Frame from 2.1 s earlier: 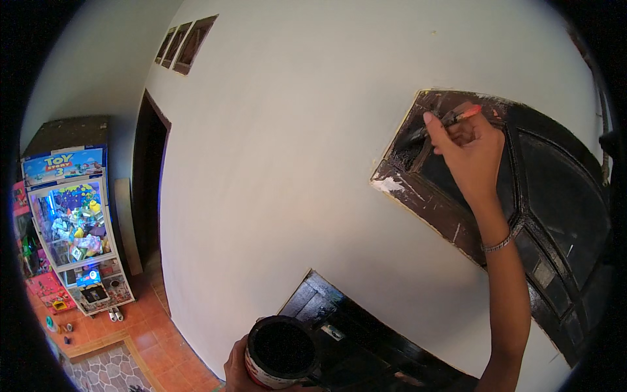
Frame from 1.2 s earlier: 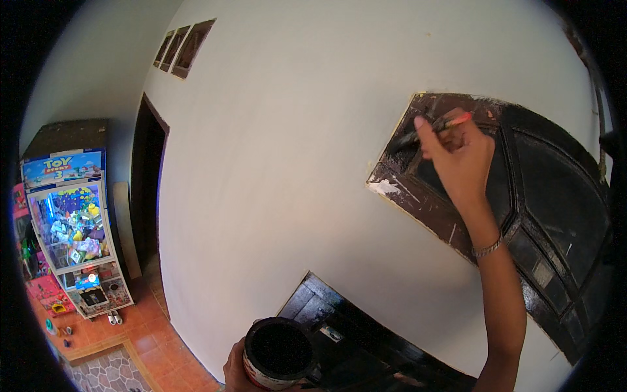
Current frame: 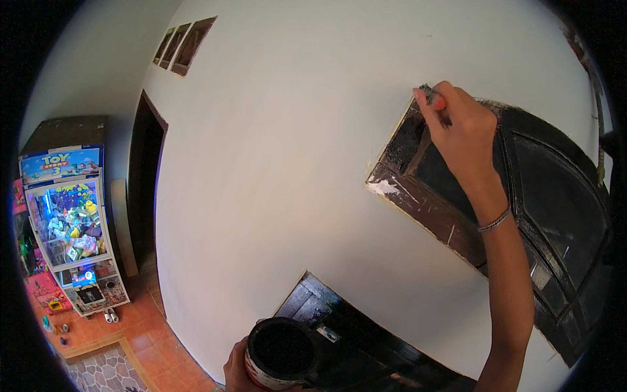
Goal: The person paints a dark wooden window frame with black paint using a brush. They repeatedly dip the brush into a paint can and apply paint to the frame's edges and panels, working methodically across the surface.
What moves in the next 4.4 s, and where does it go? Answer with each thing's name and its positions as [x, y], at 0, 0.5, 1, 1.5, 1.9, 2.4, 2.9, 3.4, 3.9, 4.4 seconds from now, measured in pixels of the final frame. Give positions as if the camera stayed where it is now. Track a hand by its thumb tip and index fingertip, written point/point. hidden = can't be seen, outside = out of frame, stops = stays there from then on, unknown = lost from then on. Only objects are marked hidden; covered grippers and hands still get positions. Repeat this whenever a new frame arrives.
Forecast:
paintbrush with orange-tipped handle: [428, 97] [421, 125] [410, 124] [400, 147] [403, 149] [404, 148] [394, 190] [415, 192] [411, 184] [427, 170]
red and white can of black paint: [281, 356] [282, 343] [279, 328] hidden hidden hidden [279, 352] [283, 359] [287, 359] [292, 360]
right hand: [417, 93]/[436, 100] [409, 122]/[422, 135] [406, 125]/[414, 129] [394, 148]/[398, 149] [394, 163]/[399, 155] [394, 167]/[401, 159] [392, 183]/[400, 187] [404, 181]/[416, 191] [411, 179]/[424, 181] [415, 168]/[426, 173]

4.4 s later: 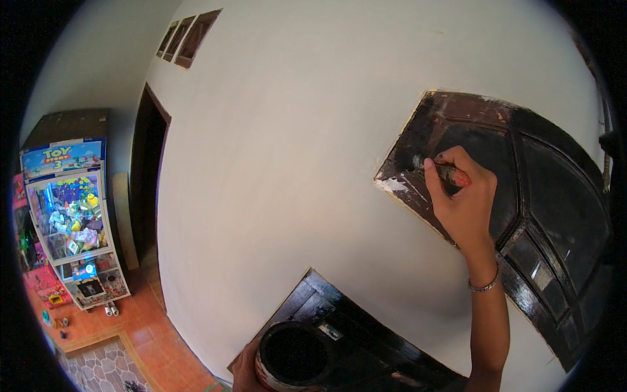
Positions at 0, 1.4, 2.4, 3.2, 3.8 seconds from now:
paintbrush with orange-tipped handle: [437, 169] [395, 206] [404, 201] [410, 208] [411, 204]
right hand: [424, 166]/[436, 171] [390, 203]/[399, 210] [396, 203]/[407, 208] [406, 207]/[413, 210] [405, 206]/[415, 208]

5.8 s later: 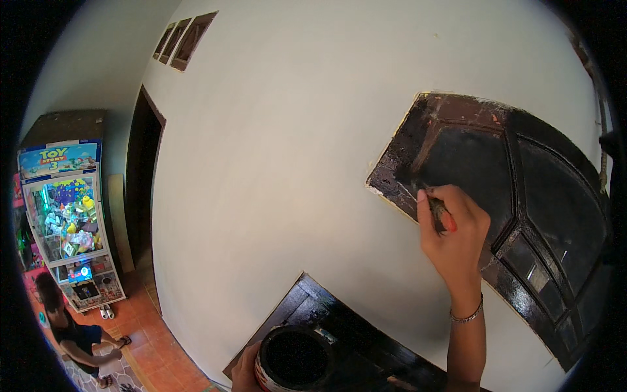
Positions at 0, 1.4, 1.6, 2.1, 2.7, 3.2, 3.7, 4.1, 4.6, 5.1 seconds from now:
paintbrush with orange-tipped handle: [429, 199] [398, 199] [401, 198] [404, 204] [429, 367] [386, 379] [380, 372] [441, 350] [446, 345] [451, 322]
red and white can of black paint: [294, 362] [296, 358] [295, 358] [294, 358] [331, 355] [349, 368] [356, 365] [369, 352] [363, 348] [366, 344]
left hand: outside/[267, 341] [306, 391]/[268, 340] [305, 390]/[267, 339] [304, 390]/[268, 340] [335, 390]/[317, 333] outside/[345, 341] [353, 389]/[349, 335] [363, 387]/[349, 328] [353, 380]/[335, 319] [362, 377]/[342, 317]
right hand: [421, 196]/[432, 199] [395, 197]/[405, 201] [393, 198]/[402, 201] [400, 200]/[406, 203] [430, 374]/[456, 362] [384, 383]/[389, 373] [379, 373]/[384, 368] [435, 352]/[446, 343] [434, 345]/[444, 343] [459, 310]/[465, 320]

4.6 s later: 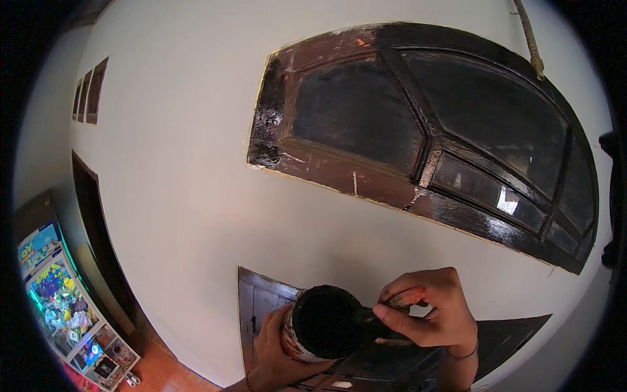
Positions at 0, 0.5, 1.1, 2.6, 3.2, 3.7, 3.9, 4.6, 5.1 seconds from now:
paintbrush with orange-tipped handle: [390, 305] [387, 278] [373, 279] [339, 212] [322, 206] [336, 141] [352, 82] [358, 25] [377, 15]
red and white can of black paint: [324, 324] [321, 320] [313, 309] [267, 289] [269, 276] [272, 235] [264, 191] [250, 136] [243, 266]
left hand: [331, 358]/[282, 304] [333, 354]/[284, 302] [328, 344]/[276, 294] [294, 331]/[234, 273] [295, 320]/[235, 262] [294, 289]/[247, 222] [288, 232]/[250, 170] [274, 152]/[247, 116] [267, 319]/[225, 254]
right hand: [374, 308]/[387, 304] [390, 263]/[405, 271] [390, 244]/[394, 263] [370, 171]/[365, 195] [328, 185]/[338, 182] [353, 118]/[360, 100] [366, 60]/[370, 57] [363, 13]/[379, 14] [380, 9]/[397, 9]

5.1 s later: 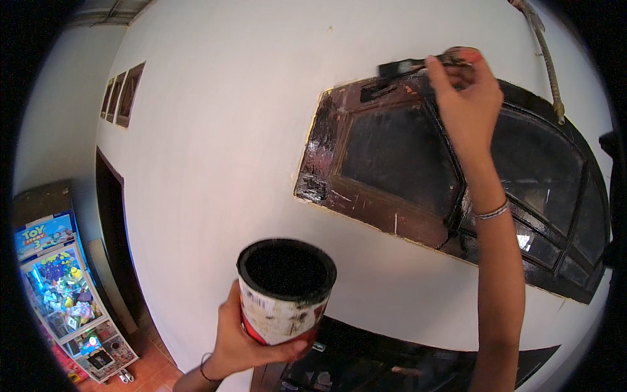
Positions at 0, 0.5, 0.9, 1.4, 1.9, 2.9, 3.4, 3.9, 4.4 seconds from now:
paintbrush with orange-tipped handle: [425, 64] [461, 72] [354, 97] [399, 94] [421, 95] [418, 102] [430, 93] [454, 76] [447, 73]
red and white can of black paint: [285, 294] [273, 347] [277, 355] [301, 360] [313, 362] [323, 362] [326, 364] [322, 366] [320, 365]
left hand: [306, 344]/[266, 280] [297, 384]/[260, 338] outside/[268, 348] outside/[282, 359] outside/[291, 367] outside/[297, 362] outside/[307, 364] outside/[302, 365] outside/[300, 362]
right hand: [429, 59]/[443, 59] [451, 73]/[462, 69] [354, 108]/[357, 100] [394, 112]/[390, 98] [408, 113]/[404, 102] [430, 108]/[428, 95] [446, 95]/[436, 81] [459, 78]/[456, 69] [458, 71]/[450, 61]

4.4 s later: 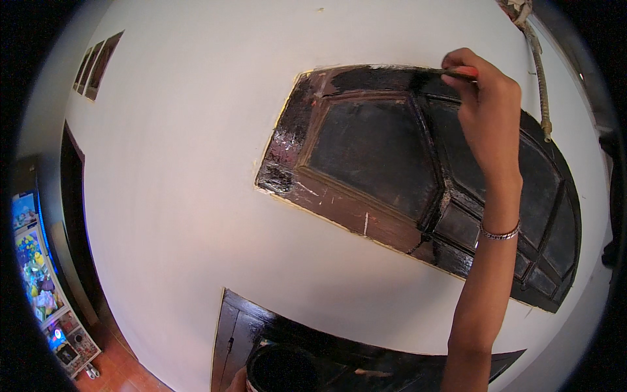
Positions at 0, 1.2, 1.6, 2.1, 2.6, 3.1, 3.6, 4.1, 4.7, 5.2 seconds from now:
paintbrush with orange-tipped handle: [443, 73] [437, 53] [437, 54] [447, 62] [388, 54] [412, 49] [405, 49] [411, 50] [354, 60] [377, 61]
right hand: [454, 72]/[449, 60] [436, 47]/[437, 40] [443, 52]/[444, 45] [454, 53]/[455, 45] [398, 50]/[401, 50] [420, 48]/[424, 45] [414, 45]/[414, 42] [419, 50]/[422, 49] [369, 67]/[374, 60] [385, 69]/[396, 67]

